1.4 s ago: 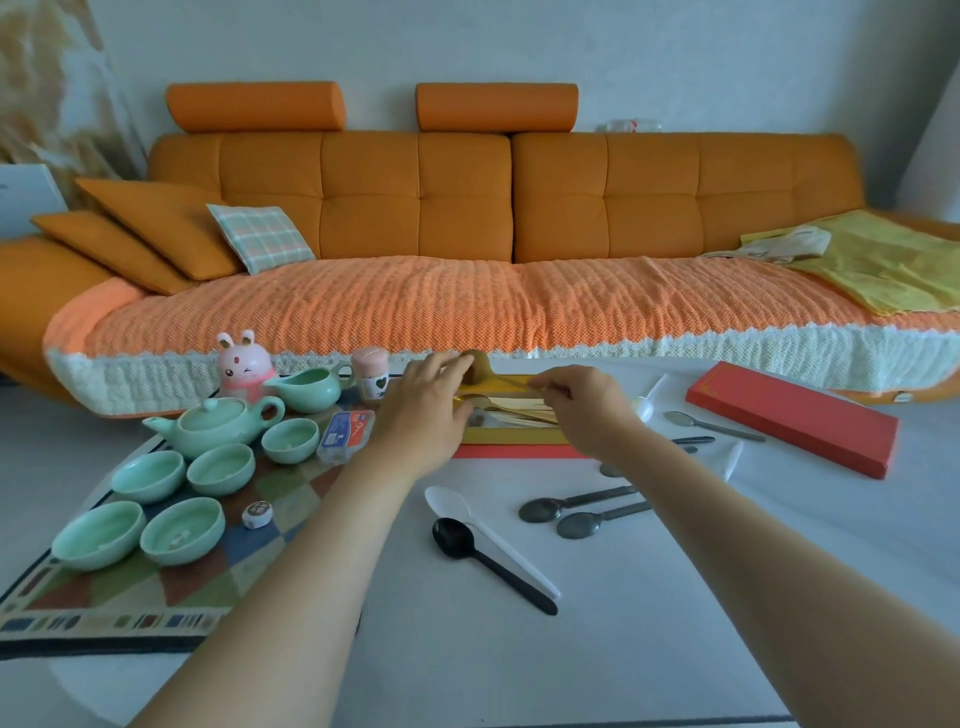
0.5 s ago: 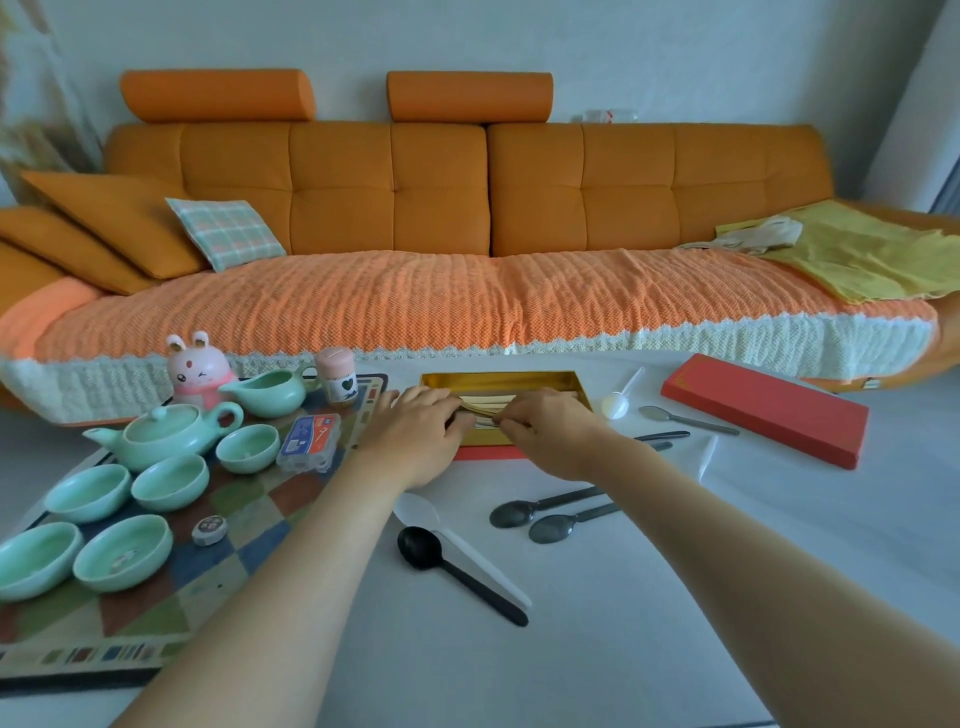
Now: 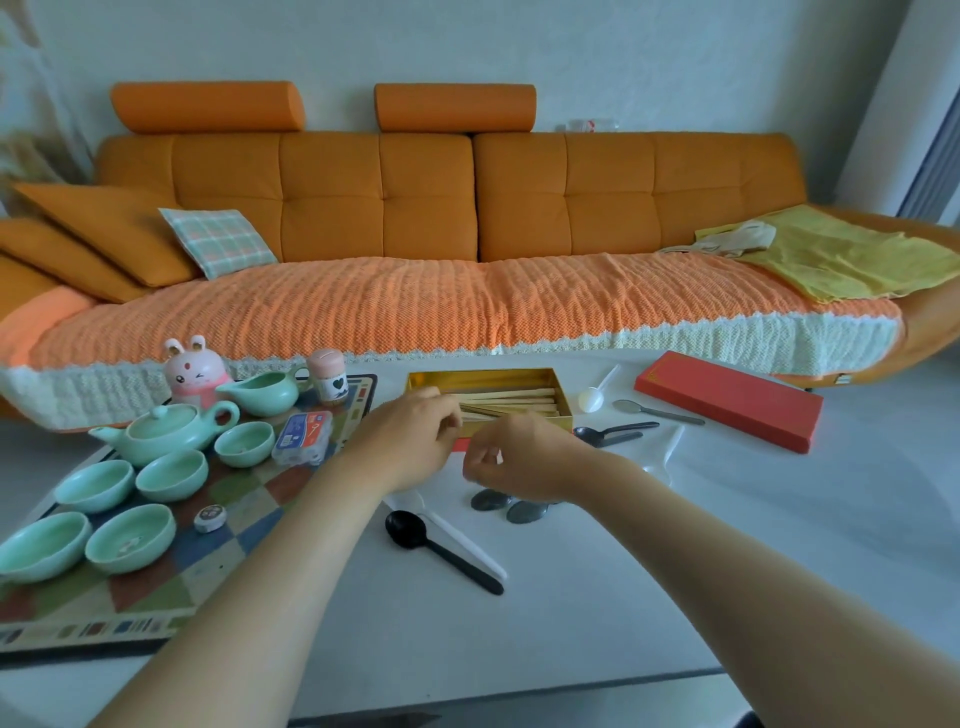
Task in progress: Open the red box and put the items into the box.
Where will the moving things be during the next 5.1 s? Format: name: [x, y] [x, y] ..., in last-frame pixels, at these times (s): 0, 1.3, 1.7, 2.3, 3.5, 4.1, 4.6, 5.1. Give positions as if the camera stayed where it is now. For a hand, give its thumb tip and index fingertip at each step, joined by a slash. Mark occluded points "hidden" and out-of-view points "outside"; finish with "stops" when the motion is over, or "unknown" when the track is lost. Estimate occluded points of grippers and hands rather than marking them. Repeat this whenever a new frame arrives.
long white plastic spoon: [441, 525] [462, 371] [470, 390] [479, 389] [479, 389] hidden hidden hidden
small white plastic spoon: [598, 390] [598, 390] [598, 390] [598, 390] [591, 359] [467, 389] stops
left hand: [454, 422]/[456, 427] [437, 390]/[439, 360] [458, 399]/[456, 385] [471, 401]/[461, 382] [583, 361]/[576, 356] [433, 364]/[438, 368] [448, 388]/[448, 378] [463, 386]/[461, 369]
right hand: [467, 466]/[469, 478] [508, 373]/[482, 369] [505, 381]/[482, 377] [508, 387]/[483, 382] [577, 365]/[573, 348] [506, 375]/[490, 372] [500, 382]/[483, 388] [521, 383]/[488, 377]

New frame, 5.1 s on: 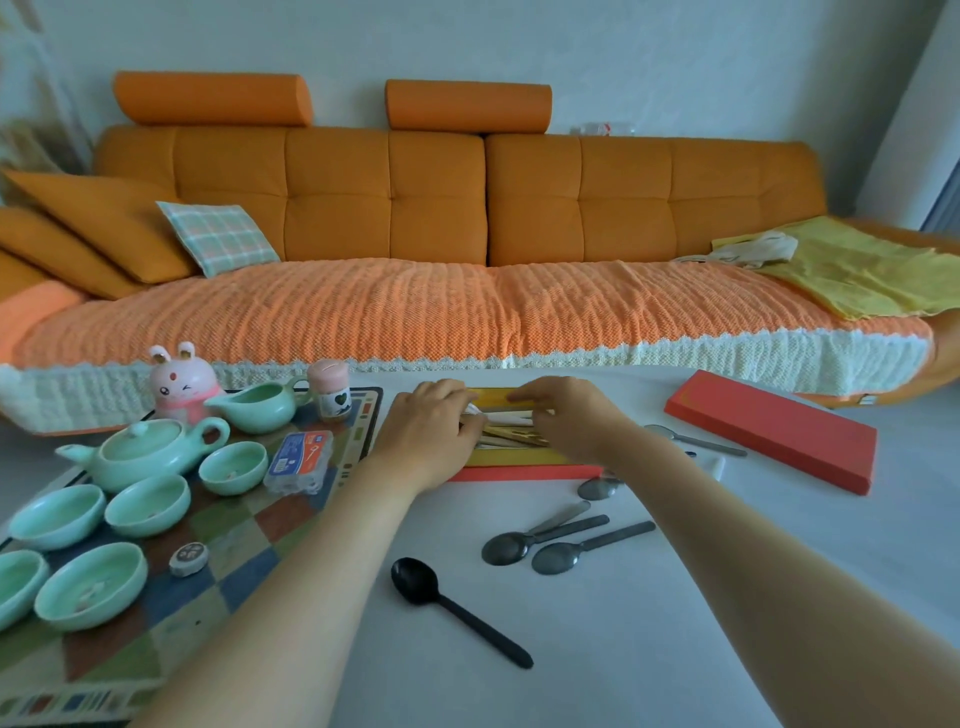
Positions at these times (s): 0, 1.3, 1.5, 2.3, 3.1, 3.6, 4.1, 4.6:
white plastic soup spoon: [717, 470] [573, 422] [514, 406] [479, 411] stops
large black plastic spoon: [453, 608] [453, 608] [453, 608] [453, 608] [453, 608] [460, 555] [492, 415] [507, 437]
left hand: [482, 409]/[478, 388] [538, 394]/[546, 390] [477, 380]/[487, 378] [476, 414]/[464, 391] [434, 514]/[445, 513] [422, 528]/[419, 530] [458, 427]/[475, 396] [499, 466]/[500, 432]
right hand: [546, 407]/[509, 398] [603, 430]/[581, 415] [551, 409]/[528, 397] [503, 410]/[487, 403] [459, 530]/[464, 532] [444, 558]/[441, 566] [548, 416]/[507, 409] [540, 441]/[519, 458]

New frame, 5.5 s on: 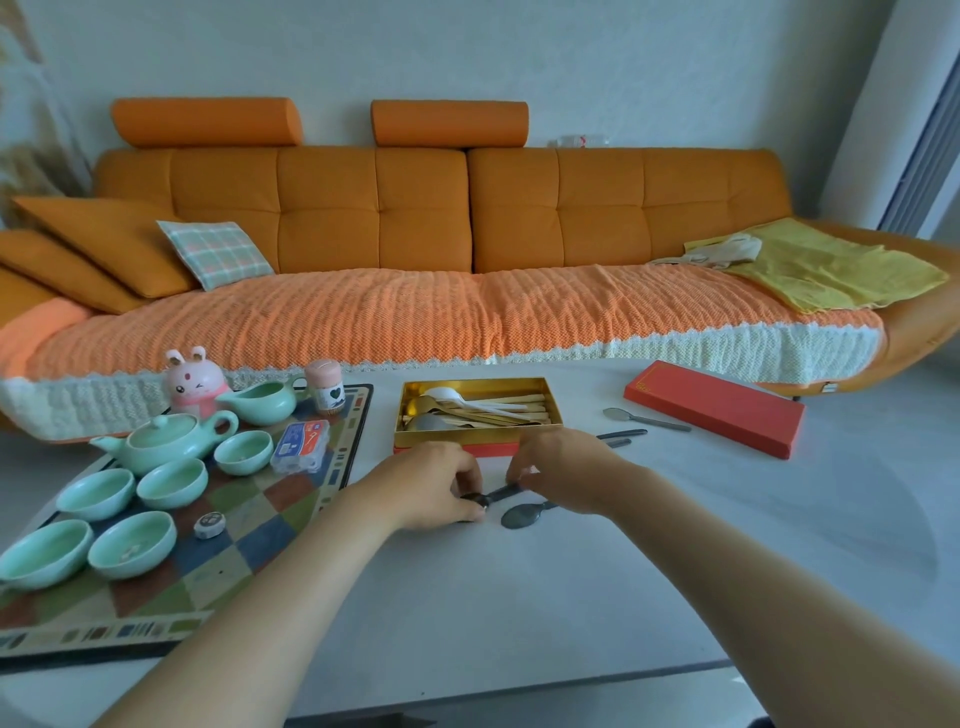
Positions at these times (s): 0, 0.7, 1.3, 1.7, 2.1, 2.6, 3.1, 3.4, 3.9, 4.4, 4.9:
dark gray plastic spoon: [494, 497] [473, 414] [480, 415] [478, 415] hidden hidden hidden hidden hidden hidden hidden
translucent gray plastic spoon: [483, 470] [483, 470] [483, 470] [483, 470] [474, 482] [468, 472] [469, 399] [472, 412] [477, 419] hidden hidden
dark gray plastic spoon: [545, 506] [545, 506] [545, 506] [545, 506] [545, 506] [545, 506] [545, 506] [545, 506] [545, 506] [545, 506] [518, 468]
left hand: [489, 509]/[481, 495] [460, 426]/[462, 400] [476, 438]/[471, 410] [472, 436]/[468, 395] [464, 475]/[467, 455] [457, 477]/[463, 466] [437, 407]/[444, 379] [457, 427]/[459, 413] [469, 430]/[460, 408] [532, 493]/[526, 477] [509, 467]/[515, 465]
right hand: [520, 472]/[507, 483] [513, 406]/[498, 417] [512, 405]/[484, 412] [516, 407]/[487, 407] [496, 470]/[484, 471] [496, 465]/[485, 473] [515, 396]/[496, 398] [501, 404]/[481, 413] [506, 424]/[481, 424] [553, 486]/[530, 487] [540, 468]/[526, 471]

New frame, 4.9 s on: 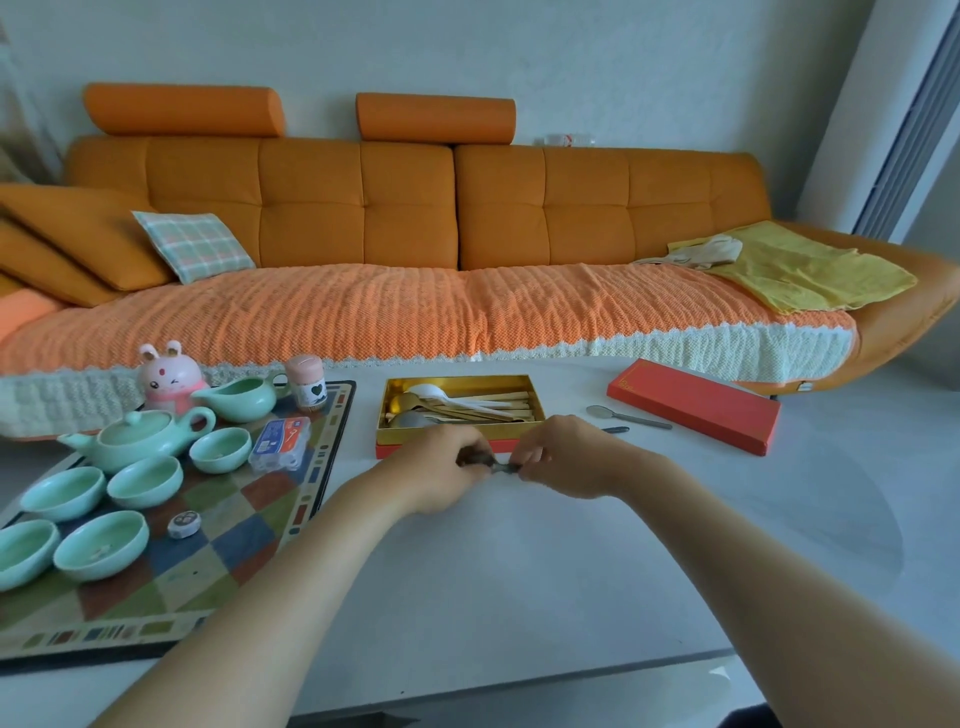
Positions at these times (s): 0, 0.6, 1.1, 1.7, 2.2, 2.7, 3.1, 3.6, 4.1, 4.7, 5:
dark gray plastic spoon: [501, 465] [456, 405] [452, 410] [491, 410] hidden hidden hidden hidden hidden hidden hidden
small gray plastic spoon: [541, 458] [541, 458] [541, 458] [541, 458] [562, 465] [527, 481] [466, 402] [463, 407] [455, 408] hidden hidden
small black plastic spoon: [612, 431] [612, 431] [612, 431] [612, 431] [612, 431] [612, 431] [612, 431] [612, 431] [612, 431] [612, 431] [556, 465]
left hand: [492, 464]/[498, 462] [406, 403]/[418, 381] [439, 419]/[433, 405] [479, 424]/[479, 403] [542, 465]/[554, 453] [521, 485]/[525, 468] [450, 400]/[461, 389] [443, 413]/[450, 398] [445, 415]/[435, 410] [533, 448]/[534, 435] [540, 464]/[548, 453]
right hand: [523, 466]/[509, 469] [506, 404]/[472, 405] [483, 404]/[461, 413] [541, 403]/[513, 414] [593, 457]/[554, 456] [547, 476]/[532, 472] [515, 407]/[486, 408] [502, 394]/[473, 398] [496, 415]/[470, 427] [579, 446]/[552, 451] [559, 452]/[542, 460]

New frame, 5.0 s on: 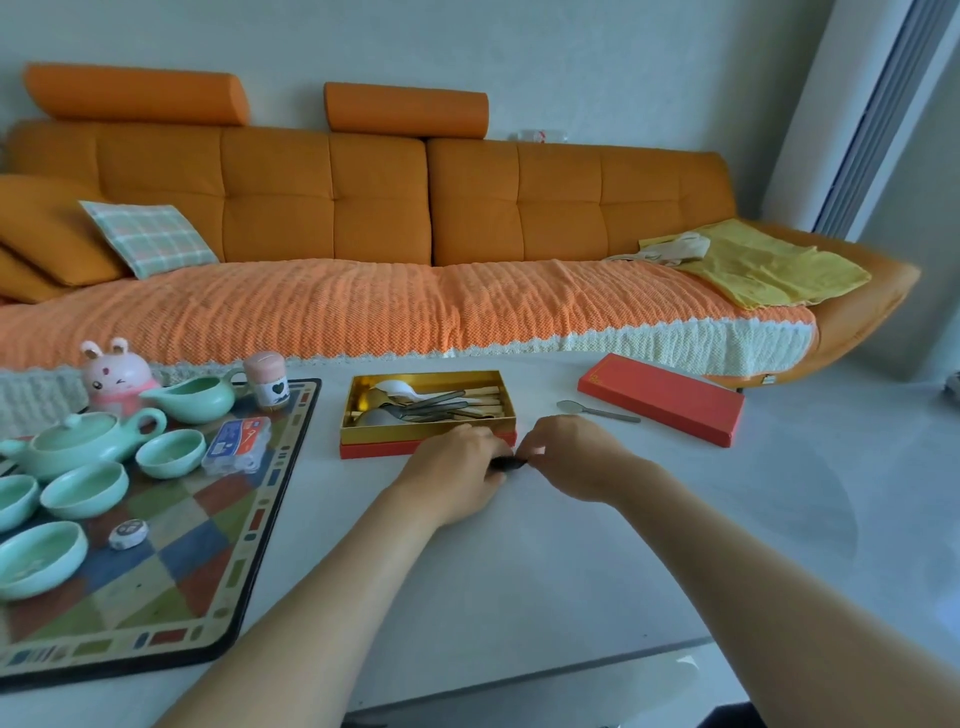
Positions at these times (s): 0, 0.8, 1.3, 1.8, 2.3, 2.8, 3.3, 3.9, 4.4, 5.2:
small black plastic spoon: [522, 461] [427, 403] [436, 407] [442, 412] stops
translucent gray plastic spoon: [595, 411] [595, 411] [595, 411] [595, 411] [597, 418] [587, 420] [466, 372] [416, 395] [436, 398] hidden
left hand: [508, 460]/[517, 449] [406, 403]/[403, 373] [437, 421]/[425, 389] [498, 406]/[493, 376] [577, 424]/[585, 402] [558, 409]/[581, 404] [433, 373]/[446, 361] [395, 405]/[395, 390] [420, 424]/[421, 420] [613, 376]/[608, 360]
right hand: [527, 448]/[511, 456] [482, 394]/[453, 391] [468, 410]/[450, 412] [564, 405]/[546, 382] [615, 421]/[592, 420] [617, 418]/[587, 423] [506, 375]/[482, 373] [448, 393]/[429, 401] [463, 427]/[441, 421] [663, 414]/[648, 385]

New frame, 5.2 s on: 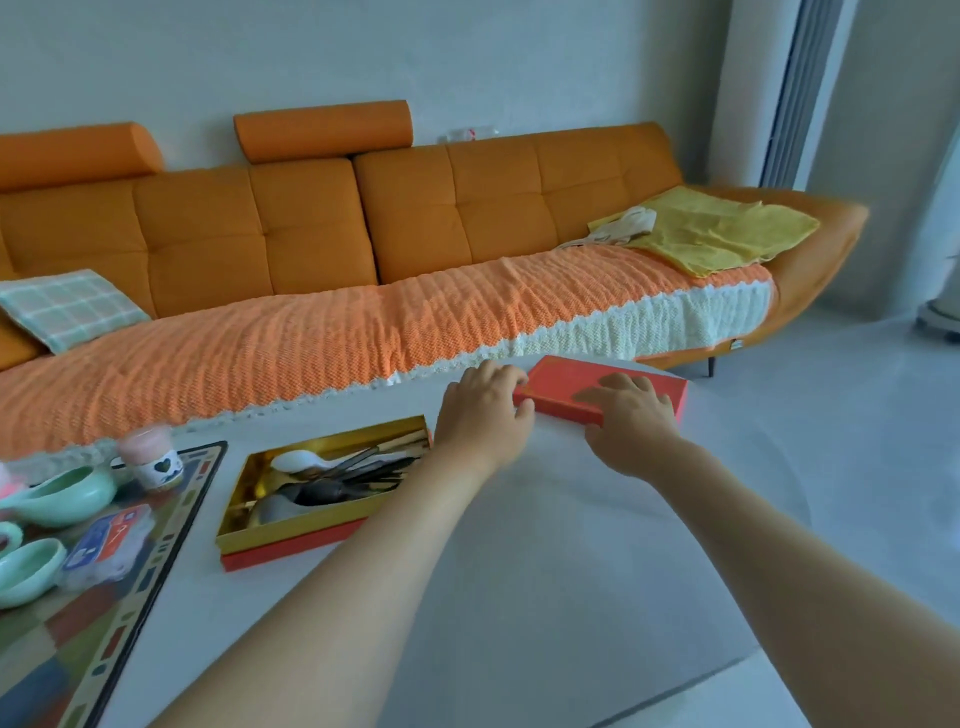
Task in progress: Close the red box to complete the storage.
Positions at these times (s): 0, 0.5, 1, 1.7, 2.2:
red box lid: [597, 389] [596, 387] [424, 397] [321, 463] [325, 476]
left hand: [526, 391]/[522, 373] [541, 382]/[528, 369] [358, 395]/[364, 377] [213, 499]/[231, 476] [229, 497]/[231, 474]
right hand: [593, 422]/[576, 390] [614, 427]/[615, 387] [505, 433]/[468, 394] [383, 452]/[384, 421] [376, 464]/[382, 439]

